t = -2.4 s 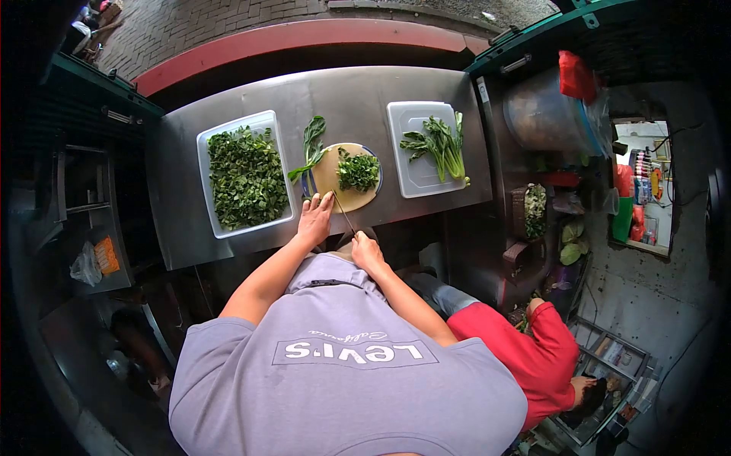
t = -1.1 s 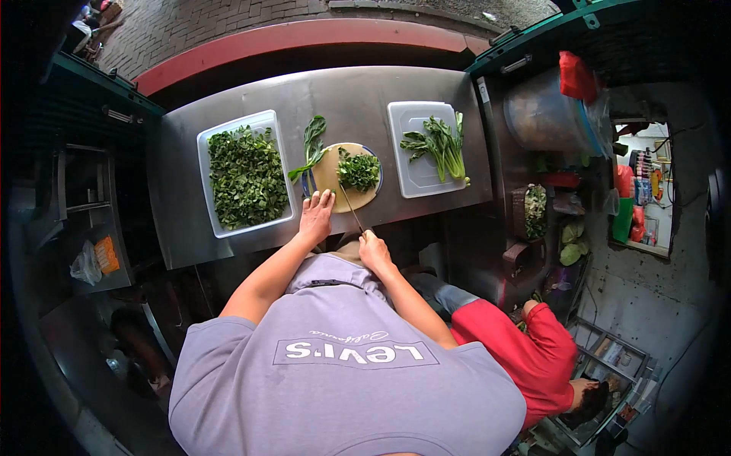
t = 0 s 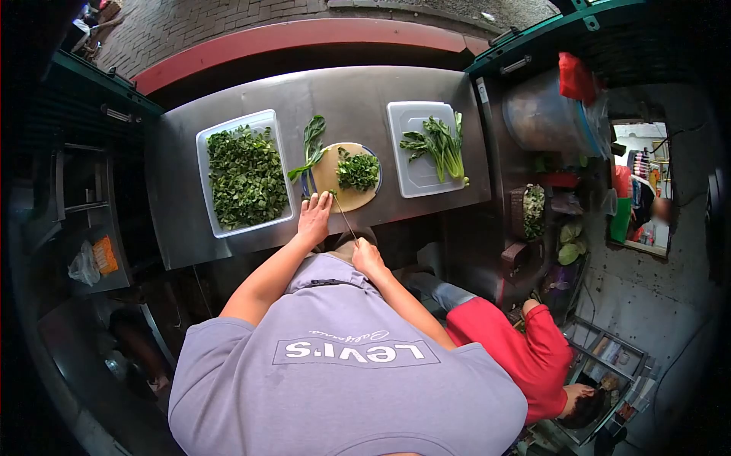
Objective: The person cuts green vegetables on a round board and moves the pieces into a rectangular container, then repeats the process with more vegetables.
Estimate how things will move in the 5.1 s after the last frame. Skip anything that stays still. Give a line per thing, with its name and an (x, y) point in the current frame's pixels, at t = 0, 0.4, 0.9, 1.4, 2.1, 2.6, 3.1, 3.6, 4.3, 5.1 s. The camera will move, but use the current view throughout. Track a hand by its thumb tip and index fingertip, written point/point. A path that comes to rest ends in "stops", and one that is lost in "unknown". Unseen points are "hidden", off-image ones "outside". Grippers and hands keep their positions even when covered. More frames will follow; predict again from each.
right hand: (354, 247)/(358, 248) (359, 240)/(363, 240) (350, 239)/(355, 240) (352, 247)/(357, 246) (357, 231)/(362, 232) (348, 237)/(352, 238) (351, 239)/(356, 240) (357, 245)/(361, 244) (355, 239)/(359, 239) (359, 245)/(362, 243)

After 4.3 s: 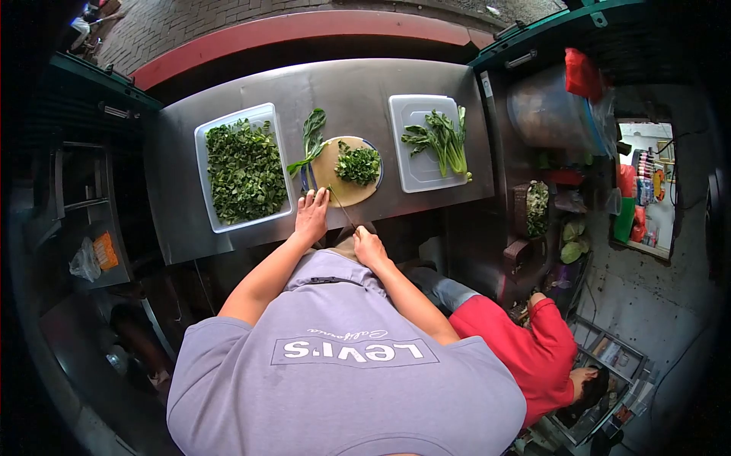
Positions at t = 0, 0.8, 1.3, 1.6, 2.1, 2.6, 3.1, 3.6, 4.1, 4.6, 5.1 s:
left hand: (320, 216)/(326, 191) (319, 217)/(326, 192) (324, 213)/(332, 188) (314, 195)/(317, 186) (323, 200)/(323, 196) (328, 206)/(330, 191) (327, 207)/(329, 189) (325, 209)/(329, 189) stops

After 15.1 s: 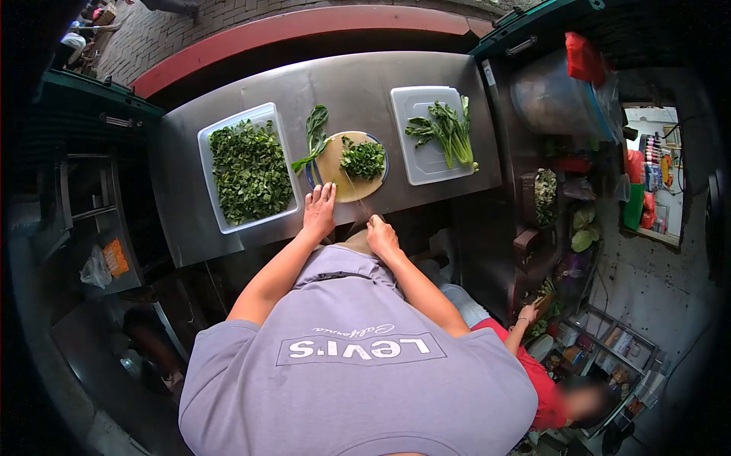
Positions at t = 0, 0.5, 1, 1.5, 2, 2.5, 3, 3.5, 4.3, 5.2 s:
kitchen knife: (361, 202) (350, 209) (348, 209) (354, 211) (357, 207) (349, 208) (349, 208) (358, 202) (349, 208) (351, 207)

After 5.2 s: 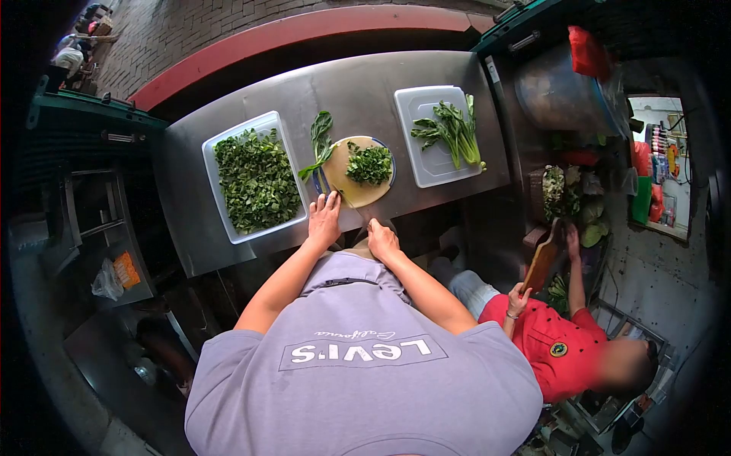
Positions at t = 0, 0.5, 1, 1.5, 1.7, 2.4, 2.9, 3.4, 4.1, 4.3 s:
kitchen knife: (360, 212) (373, 210) (367, 214) (373, 211) (377, 210) (385, 203) (383, 206) (379, 204) (365, 208) (370, 215)
green stalk with small leaf: (311, 169) (311, 169) (311, 169) (317, 161) (318, 161) (322, 192) stops
left hand: (333, 221)/(337, 197) (334, 223)/(339, 193) (330, 208)/(331, 193) (325, 170)/(321, 160) (322, 164)/(320, 161) (325, 184)/(322, 179) (324, 195)/(324, 190) (332, 203)/(333, 196) (347, 190)/(346, 188) (348, 190)/(347, 188)
right hand: (368, 230)/(373, 228) (383, 232)/(388, 230) (374, 229)/(378, 229) (379, 223)/(384, 223) (383, 221)/(388, 221) (393, 211)/(395, 209) (388, 215)/(392, 214) (382, 216)/(387, 217) (374, 226)/(379, 226) (377, 227)/(381, 228)

